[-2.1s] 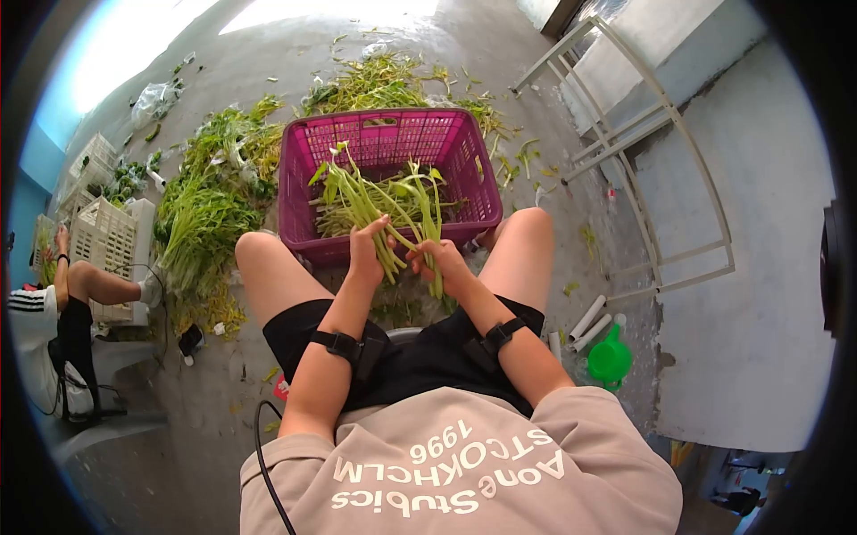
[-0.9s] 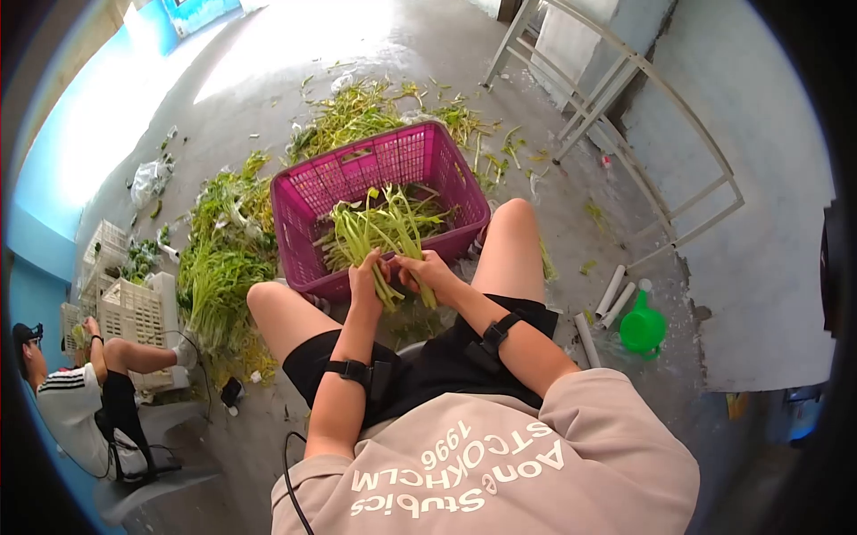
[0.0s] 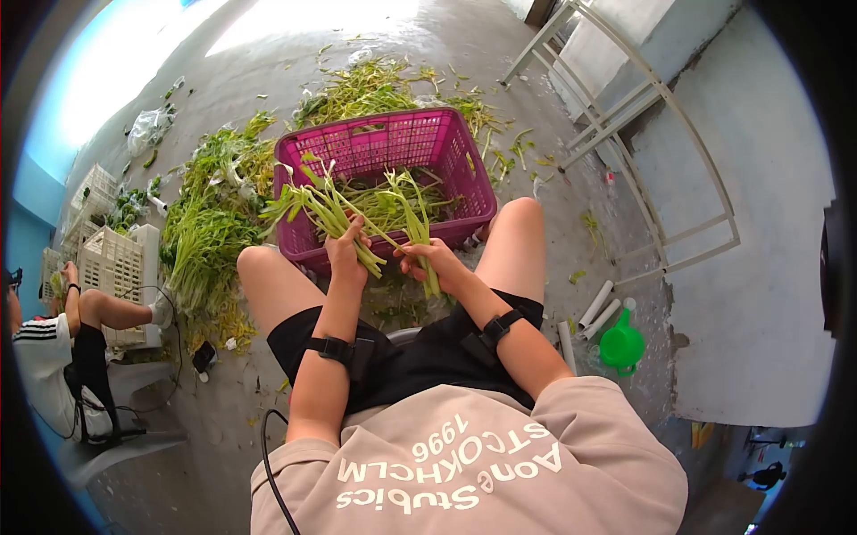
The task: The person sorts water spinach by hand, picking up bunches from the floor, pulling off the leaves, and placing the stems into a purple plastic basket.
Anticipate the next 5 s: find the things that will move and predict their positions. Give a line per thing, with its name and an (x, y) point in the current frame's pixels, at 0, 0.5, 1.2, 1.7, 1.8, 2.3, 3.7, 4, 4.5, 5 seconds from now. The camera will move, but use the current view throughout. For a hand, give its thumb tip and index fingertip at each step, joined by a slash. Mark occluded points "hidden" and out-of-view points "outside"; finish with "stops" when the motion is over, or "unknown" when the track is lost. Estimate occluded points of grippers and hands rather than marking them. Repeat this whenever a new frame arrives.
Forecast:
thick bunch of water spinach: (328, 214) (330, 218) (355, 217) (352, 210) (366, 206) (373, 211) (312, 222) (339, 218) (360, 216) (367, 215)
left hand: (359, 216)/(352, 209) (355, 213)/(349, 209) (392, 228)/(384, 223) (378, 216)/(375, 221) (388, 216)/(386, 223) (403, 228)/(400, 232) (338, 213)/(338, 219) (368, 214)/(364, 219) (392, 224)/(389, 230) (399, 225)/(398, 228)

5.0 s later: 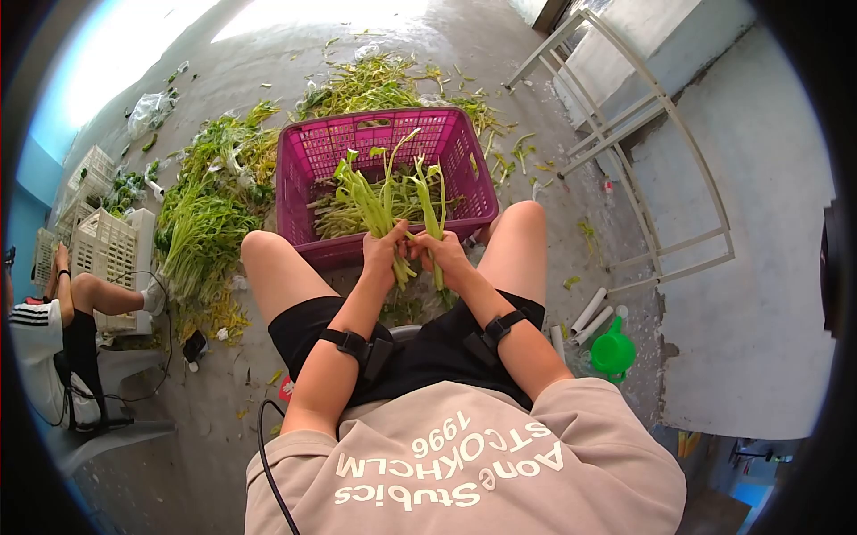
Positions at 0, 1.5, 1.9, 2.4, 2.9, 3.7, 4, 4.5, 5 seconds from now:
thick bunch of water spinach: (372, 209) (382, 205) (382, 206) (378, 206) (387, 204) (373, 197) (345, 198) (341, 202) (332, 205)
thin bunch of water spinach: (431, 215) (433, 214) (434, 215) (427, 215) (424, 221) (422, 227) (425, 232) (457, 220) (429, 232)
left hand: (404, 221)/(402, 223) (408, 231)/(407, 227) (408, 233)/(406, 227) (405, 225)/(406, 228) (409, 228)/(411, 235) (398, 218)/(397, 226) (377, 208)/(374, 215) (367, 206)/(365, 213) (354, 203)/(355, 209)
right hand: (418, 237)/(412, 246) (419, 225)/(415, 244) (421, 225)/(416, 243) (415, 226)/(411, 244) (414, 229)/(409, 254) (415, 228)/(408, 250) (414, 230)/(406, 246) (443, 217)/(437, 231) (414, 241)/(407, 249)

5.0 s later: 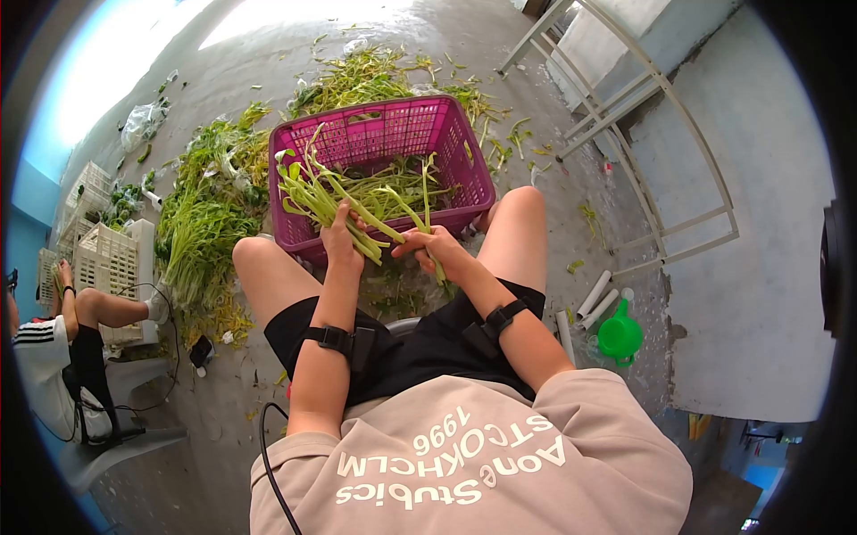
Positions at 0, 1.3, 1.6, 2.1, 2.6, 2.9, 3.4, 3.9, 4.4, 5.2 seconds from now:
thick bunch of water spinach: (323, 203) (325, 192) (345, 194) (370, 198) (363, 198) (363, 197) (342, 192) (320, 201) (345, 200) (355, 196)
left hand: (345, 200)/(347, 205) (364, 201)/(359, 205) (375, 205)/(371, 207) (398, 217)/(398, 219) (398, 220)/(389, 215) (396, 219)/(388, 213) (377, 207)/(368, 204) (351, 200)/(340, 199) (381, 213)/(376, 210) (393, 219)/(388, 217)
right hand: (407, 234)/(401, 243) (404, 245)/(403, 247) (409, 228)/(408, 237) (418, 213)/(404, 244) (408, 219)/(403, 247) (407, 218)/(402, 245) (405, 221)/(397, 244) (403, 238)/(395, 245) stops

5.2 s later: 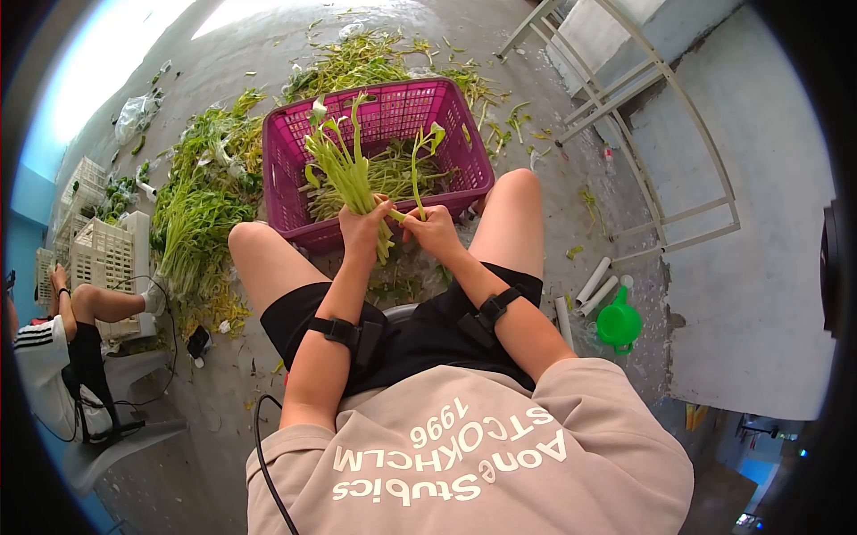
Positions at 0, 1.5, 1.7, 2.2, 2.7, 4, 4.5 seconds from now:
thick bunch of water spinach: (351, 181) (353, 184) (357, 184) (314, 196) (344, 185) (335, 180) (354, 182)
thin bunch of water spinach: (416, 191) (401, 199) (399, 203) (377, 208) hidden hidden hidden
left hand: (390, 203)/(384, 201) (385, 199)/(376, 191) (391, 201)/(385, 195) (347, 191)/(335, 187) (378, 194)/(371, 192) (374, 190)/(361, 180) (386, 195)/(380, 193)

